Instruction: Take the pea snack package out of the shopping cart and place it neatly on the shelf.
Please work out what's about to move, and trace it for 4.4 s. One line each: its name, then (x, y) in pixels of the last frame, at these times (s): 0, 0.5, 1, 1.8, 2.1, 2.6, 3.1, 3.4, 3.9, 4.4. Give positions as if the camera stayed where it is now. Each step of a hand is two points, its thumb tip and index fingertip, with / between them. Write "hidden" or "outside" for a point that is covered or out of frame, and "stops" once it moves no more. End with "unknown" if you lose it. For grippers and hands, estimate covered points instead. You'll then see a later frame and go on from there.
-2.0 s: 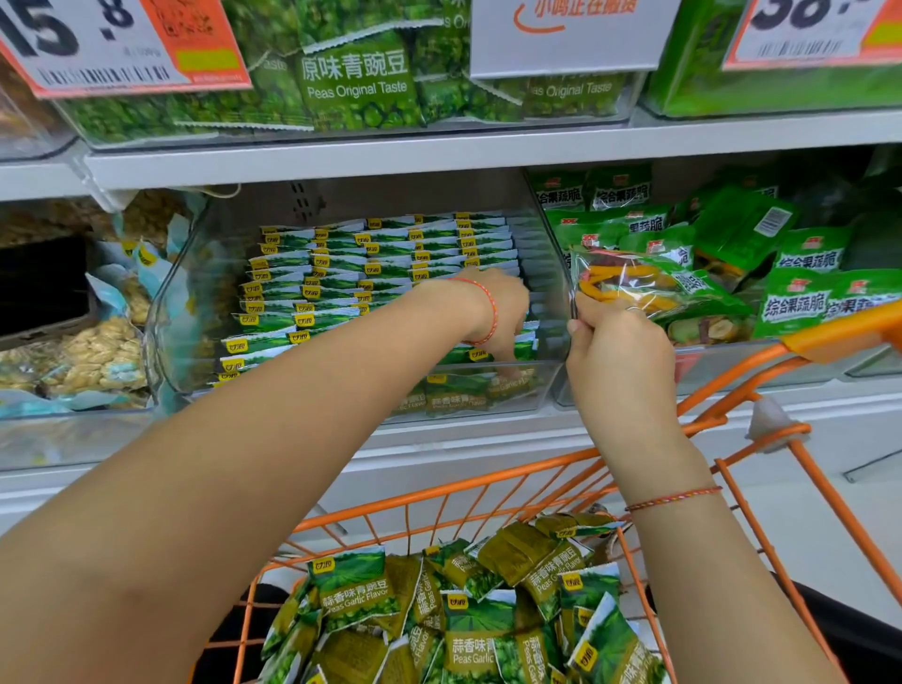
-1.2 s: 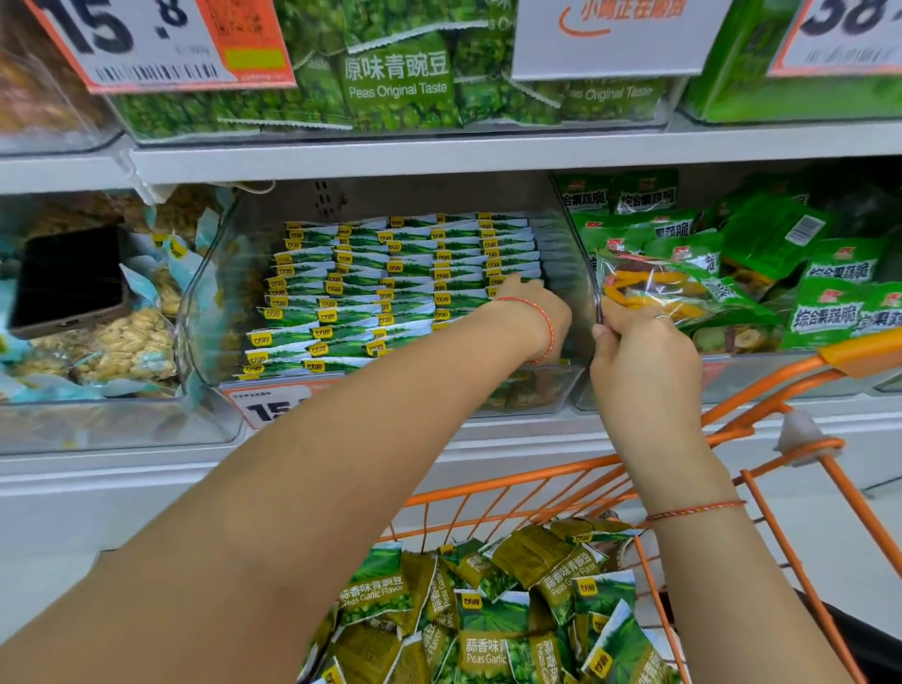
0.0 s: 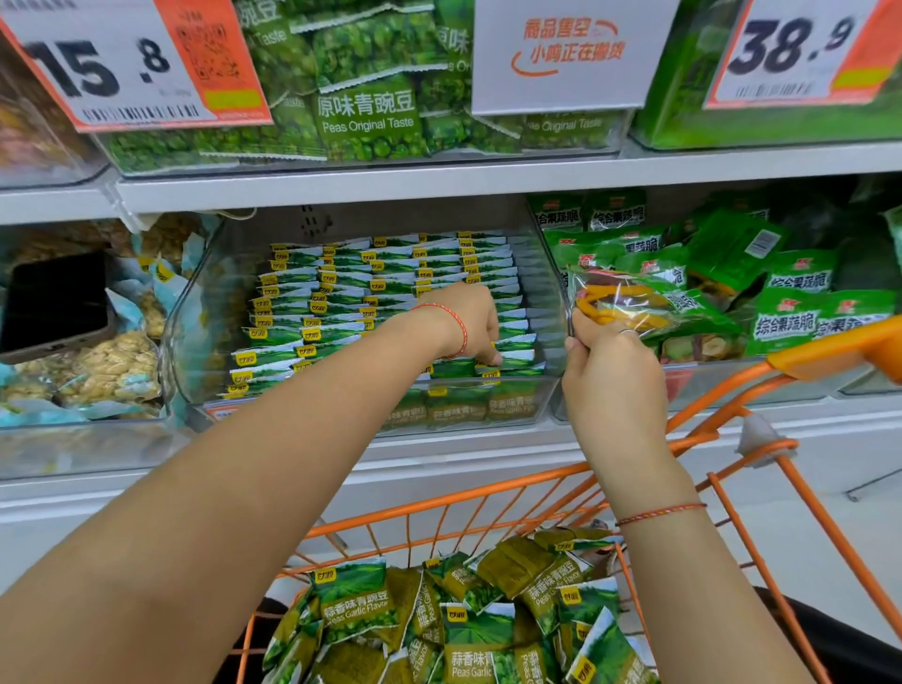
stack of green pea snack packets: hidden hidden hidden (554, 641) (554, 641) (557, 664) (526, 634) (506, 638) (500, 643) (493, 640)
left hand: (505, 355)/(486, 349) (505, 338)/(488, 347) (485, 603)/(473, 608) (522, 663)/(510, 645) (531, 642)/(521, 613) outside/(525, 594) (519, 642)/(522, 585) (506, 618)/(511, 596) outside/(496, 629) outside/(500, 601)
right hand: (578, 332)/(577, 299) (575, 331)/(568, 306) (537, 523)/(554, 544) outside/(591, 586) outside/(578, 594) (535, 633)/(553, 642) (536, 559)/(530, 570) (536, 612)/(516, 567) (529, 609)/(544, 595) (535, 639)/(531, 552)

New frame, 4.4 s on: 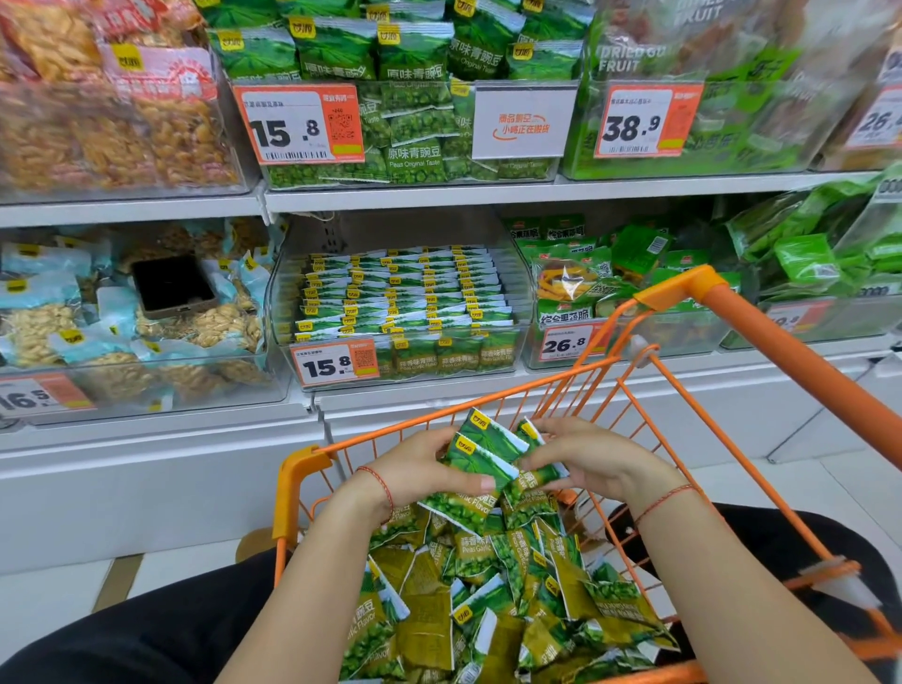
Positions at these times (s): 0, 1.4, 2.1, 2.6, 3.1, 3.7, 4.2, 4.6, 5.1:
stack of green pea snack packets: (493, 468) (487, 458) (492, 449) (455, 415) (447, 361) (351, 263) (327, 250) (327, 251) (331, 242)
left hand: (495, 483)/(497, 444) (488, 452)/(478, 438) (511, 426)/(508, 414) (463, 388)/(460, 405) (443, 336)/(416, 322) (299, 326)/(297, 317) (290, 316)/(302, 311) stops
right hand: (519, 468)/(515, 433) (503, 427)/(505, 423) (498, 414)/(479, 421) (491, 406)/(480, 401) (436, 358)/(446, 370) (332, 264)/(373, 261) (312, 253)/(333, 243) (308, 258)/(341, 238) (317, 251)/(351, 238)

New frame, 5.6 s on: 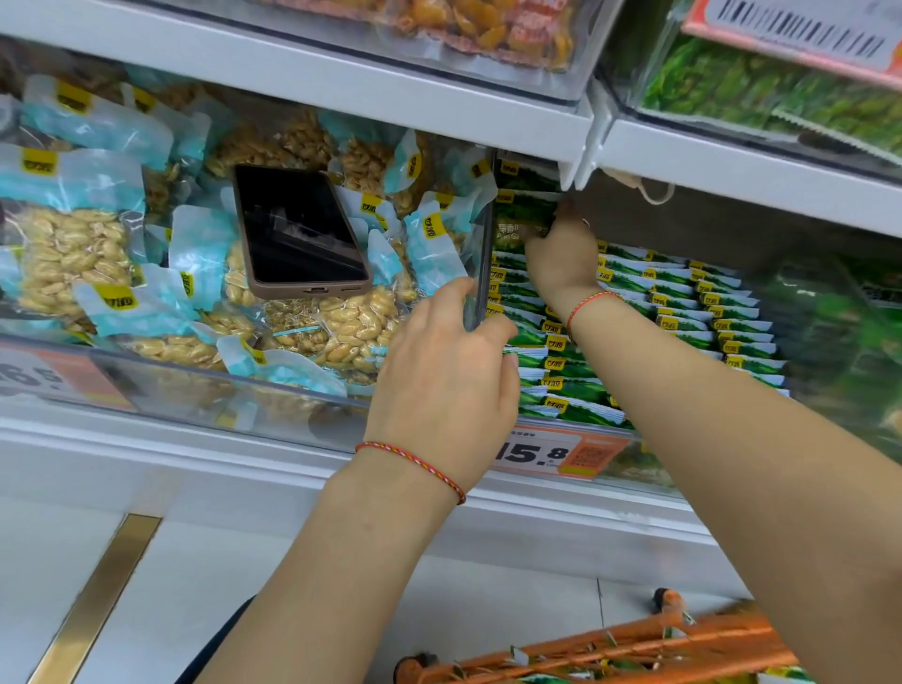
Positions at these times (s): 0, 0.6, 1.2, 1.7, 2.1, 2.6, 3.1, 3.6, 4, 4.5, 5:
left hand: (500, 356)/(498, 341) (497, 355)/(496, 336) (497, 359)/(496, 341) (582, 494)/(567, 445) outside outside outside outside outside/(752, 646) outside outside
right hand: (523, 222)/(555, 198) (514, 224)/(529, 178) (533, 223)/(558, 202) (671, 356)/(661, 340) outside outside outside outside outside/(847, 681) outside/(863, 661) outside

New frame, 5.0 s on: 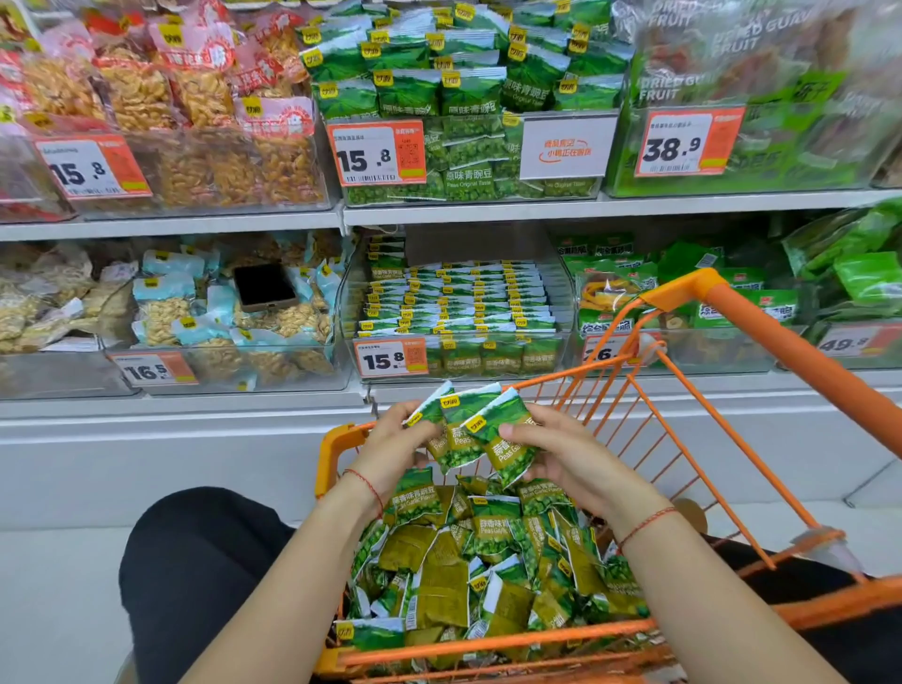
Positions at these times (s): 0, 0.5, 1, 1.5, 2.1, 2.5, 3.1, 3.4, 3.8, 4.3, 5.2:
stack of green pea snack packets: (472, 426) (483, 430) (486, 426) (483, 434) (481, 421) (425, 326) (385, 268) stops
left hand: (439, 427)/(440, 411) (438, 402)/(456, 409) (458, 416)/(444, 389) (474, 428)/(481, 424) (487, 399)/(467, 381) (414, 307)/(390, 269) (344, 302)/(335, 283) (336, 298)/(325, 276) (338, 300)/(328, 278) (330, 302)/(323, 282) (386, 356)/(401, 352)
right hand: (494, 435)/(497, 410) (489, 436)/(485, 424) (494, 409)/(510, 404) (498, 403)/(516, 397) (476, 390)/(486, 396) (423, 339)/(447, 331) (365, 267)/(398, 259) (375, 270)/(393, 256) (370, 278)/(403, 281) (379, 281)/(389, 258) (448, 352)/(444, 357)

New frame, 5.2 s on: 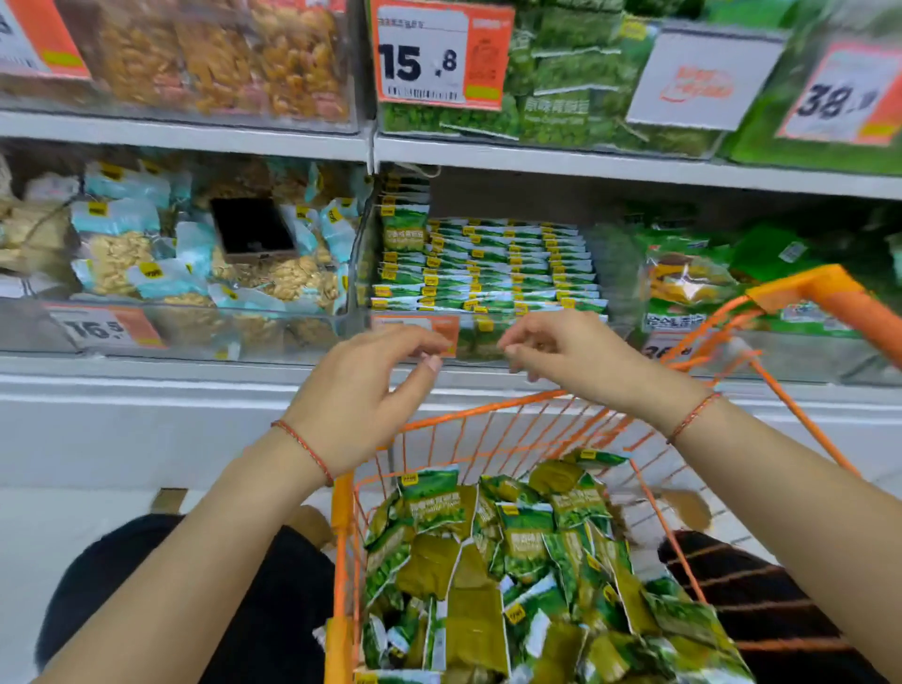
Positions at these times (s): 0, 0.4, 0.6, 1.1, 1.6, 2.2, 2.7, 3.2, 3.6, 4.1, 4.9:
stack of green pea snack packets: hidden hidden hidden (634, 617) (555, 516) (568, 489) (573, 470) (592, 468) (576, 432) (597, 429) (566, 382)
left hand: (439, 356)/(452, 347) (557, 618)/(532, 573) (641, 668)/(599, 597) (646, 677)/(645, 592) (523, 488)/(534, 479) (512, 465)/(523, 466) (552, 435)/(543, 412) (600, 409)/(587, 403) (554, 397)/(507, 353) (585, 405)/(544, 391) (554, 347)/(515, 341)
right hand: (504, 346)/(496, 351) (636, 607)/(657, 580) unknown

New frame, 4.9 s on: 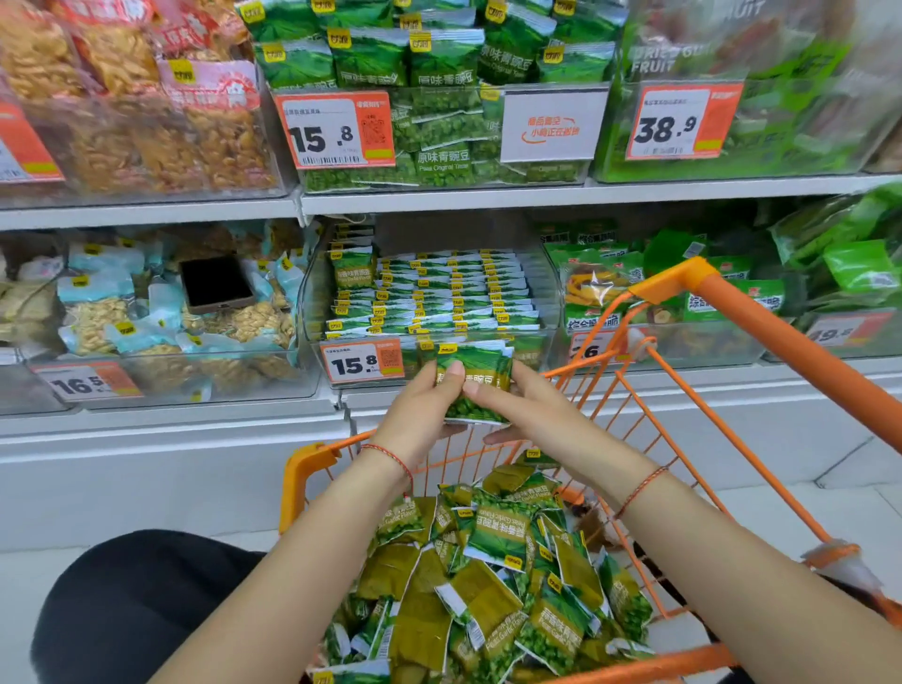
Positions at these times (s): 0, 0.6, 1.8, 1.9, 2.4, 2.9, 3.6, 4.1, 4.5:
stack of green pea snack packets: (474, 381) (372, 287) (350, 280) (349, 281) (348, 289) stops
stack of green pea snack packets: hidden hidden hidden hidden hidden hidden (519, 478) (490, 426) (499, 424)
left hand: (461, 352)/(441, 353) (333, 306)/(316, 292) (309, 292)/(298, 268) (311, 291)/(300, 269) (309, 305)/(306, 284) (456, 453)/(469, 439) (502, 553)/(503, 510) (488, 443)/(475, 414) (509, 414)/(476, 387)
right hand: (458, 382)/(467, 377) (347, 293)/(390, 280) (345, 280)/(369, 254) (343, 282)/(367, 255) (374, 271)/(395, 249) (500, 448)/(507, 456) (567, 450)/(545, 433) (527, 419)/(535, 428) (524, 407)/(515, 409)

